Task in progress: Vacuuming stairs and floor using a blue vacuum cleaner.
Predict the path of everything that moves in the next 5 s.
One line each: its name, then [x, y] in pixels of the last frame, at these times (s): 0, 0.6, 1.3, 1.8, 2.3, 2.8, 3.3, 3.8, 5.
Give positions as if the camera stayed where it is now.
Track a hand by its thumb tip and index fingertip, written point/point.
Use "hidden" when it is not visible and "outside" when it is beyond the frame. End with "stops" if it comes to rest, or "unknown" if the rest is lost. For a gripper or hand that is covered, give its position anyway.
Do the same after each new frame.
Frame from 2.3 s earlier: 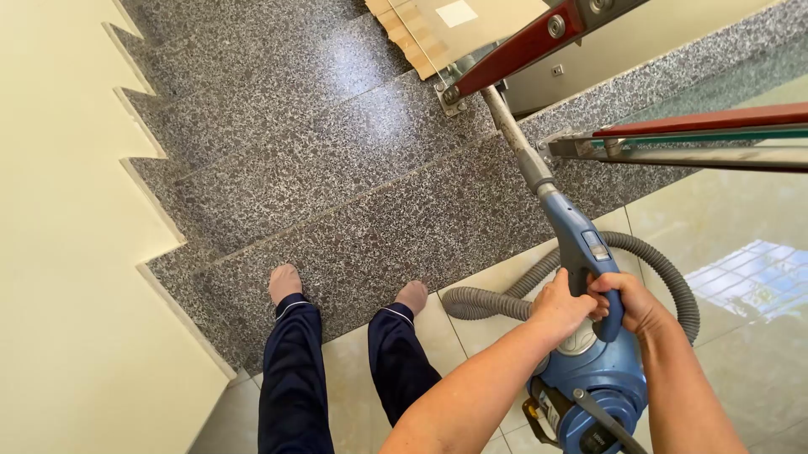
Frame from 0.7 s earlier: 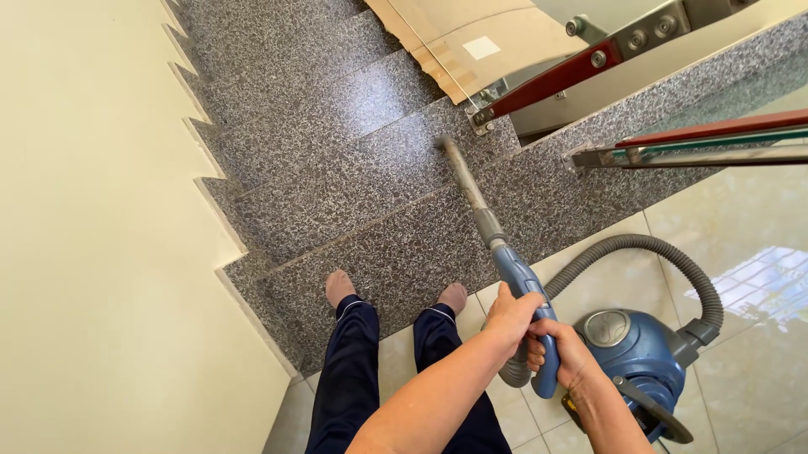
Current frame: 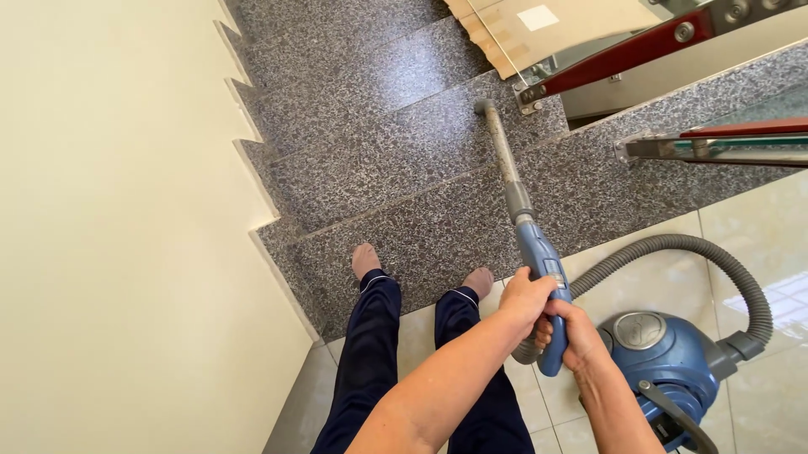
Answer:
vacuum wand with blue handle and grey hose: [524, 223] [531, 217] [531, 216] [404, 221] [317, 243] [307, 253] [308, 265] [319, 279] [347, 312]
left hand: [551, 281]/[534, 270] [529, 257]/[541, 279] [532, 258]/[545, 283] [435, 265]/[455, 266] [351, 287]/[368, 289] [345, 293]/[332, 293] [350, 294]/[318, 297] [361, 310]/[328, 308] [396, 345]/[365, 337]
right hand: [547, 305]/[547, 317] [574, 268]/[537, 300] [551, 274]/[552, 303] [455, 276]/[470, 292] [364, 288]/[373, 300] [358, 304]/[364, 319] [356, 318]/[365, 330] [368, 331]/[380, 342] [401, 364]/[413, 374]

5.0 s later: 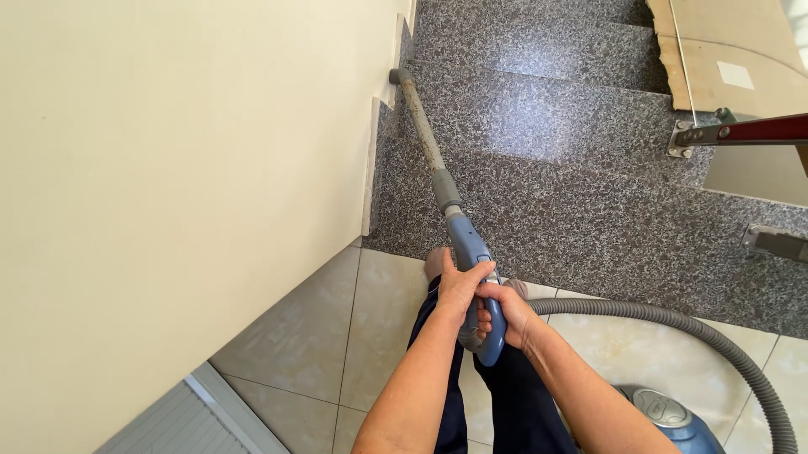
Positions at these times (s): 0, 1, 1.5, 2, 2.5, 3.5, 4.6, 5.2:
vacuum wand with blue handle and grey hose: [453, 212] [461, 244] [456, 284] [434, 326] [436, 347] [440, 412] outside outside
left hand: [491, 266]/[445, 249] [503, 296]/[456, 278] [501, 367]/[460, 315] [479, 417]/[436, 354] [474, 433]/[437, 368] outside/[446, 429] outside outside
right hand: [478, 288]/[484, 304] [491, 318]/[500, 333] [490, 377]/[494, 389] [462, 422]/[468, 438] [459, 439]/[466, 450] outside outside outside

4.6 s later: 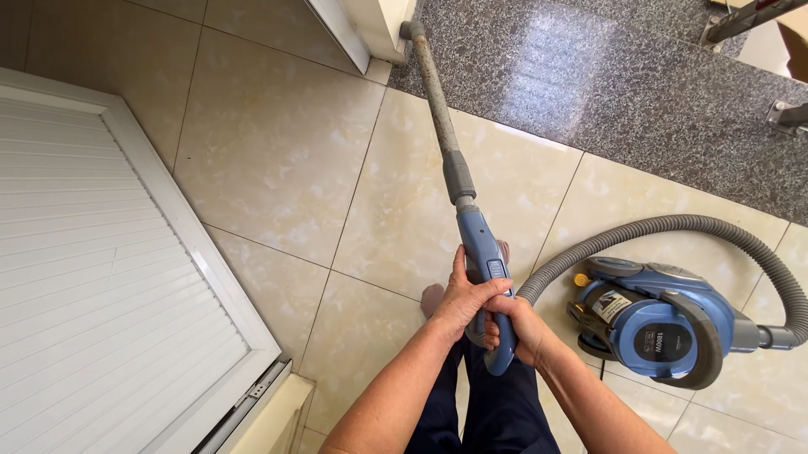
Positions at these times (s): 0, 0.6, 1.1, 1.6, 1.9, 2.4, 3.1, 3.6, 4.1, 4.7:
vacuum wand with blue handle and grey hose: [466, 204] [469, 225] [474, 239] [456, 208] [467, 190] [514, 155] [560, 75] [571, 66] [561, 69] [583, 90]
left hand: [507, 284]/[460, 247] [516, 307]/[466, 267] [532, 315]/[484, 274] [508, 267]/[477, 245] [525, 245]/[507, 232] [583, 200]/[556, 188] [642, 123]/[592, 139] [675, 70]/[663, 88] [635, 66]/[636, 79] [687, 83]/[675, 99]
right hand: [486, 301]/[491, 314] [494, 325]/[501, 341] [514, 333]/[522, 350] [489, 293]/[504, 308] [504, 275]/[525, 288] [579, 227]/[603, 226] [666, 103]/[699, 95] [674, 95]/[712, 98] [658, 106]/[694, 101] [693, 136]/[725, 135]

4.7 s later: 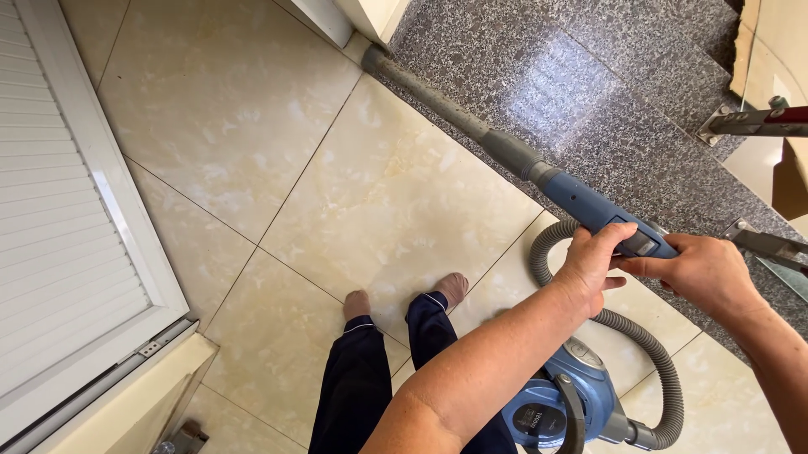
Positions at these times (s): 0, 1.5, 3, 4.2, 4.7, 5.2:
vacuum wand with blue handle and grey hose: [542, 174] [526, 176] [518, 190] [453, 188] [412, 188] [403, 222]
left hand: [633, 225]/[623, 224] [600, 222]/[593, 224] [602, 248]/[578, 233] [523, 236]/[469, 228] [464, 242]/[411, 222] [452, 282]/[399, 255]
right hand: [624, 270]/[655, 276] [599, 265]/[632, 279] [601, 288]/[627, 294] [515, 274]/[531, 273] [446, 277]/[463, 285] [430, 314]/[441, 324]

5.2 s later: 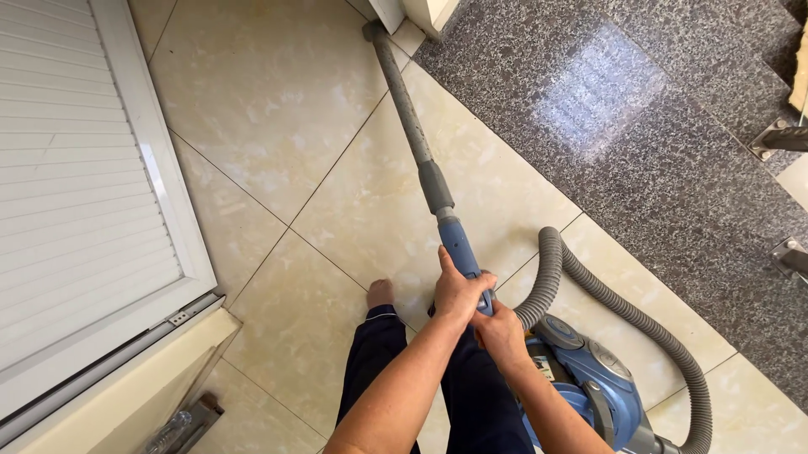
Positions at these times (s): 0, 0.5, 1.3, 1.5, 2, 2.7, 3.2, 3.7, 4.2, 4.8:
vacuum wand with blue handle and grey hose: [446, 216] [479, 237] [522, 211] [534, 197] [557, 213] [571, 143] [612, 132] [636, 156] [667, 195] [646, 250]
left hand: [493, 279]/[438, 248] [538, 303]/[472, 270] [591, 273]/[516, 246] [607, 251]/[532, 231] [640, 271]/[555, 249] [626, 183]/[597, 171] [699, 187]/[672, 156] [765, 243]/[712, 195] outside/[760, 251] [772, 357]/[698, 290]
right hand: [468, 310]/[476, 321] [504, 336]/[521, 347] [556, 310]/[577, 313] [571, 292]/[599, 298] [605, 317]/[624, 328] [651, 257]/[691, 257] [731, 266]/outside [776, 322]/outside [785, 372]/outside [718, 402]/[772, 419]

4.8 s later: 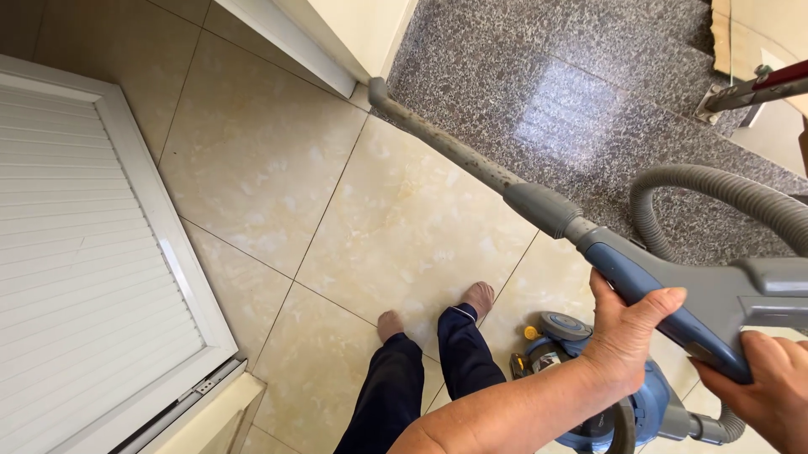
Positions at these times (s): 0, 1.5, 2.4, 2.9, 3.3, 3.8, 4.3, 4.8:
vacuum wand with blue handle and grey hose: [579, 231] [500, 129] outside outside outside outside outside outside
left hand: [677, 294]/[623, 254] [532, 184]/[499, 166] [546, 22]/[527, 55] outside [520, 5]/[498, 18] outside/[483, 10] outside outside
right hand: [694, 359]/[743, 364] [512, 229]/[518, 243] [541, 35]/[538, 54] outside/[527, 2] [498, 22]/[502, 44] [490, 14]/[494, 34] [492, 4]/[498, 23] outside

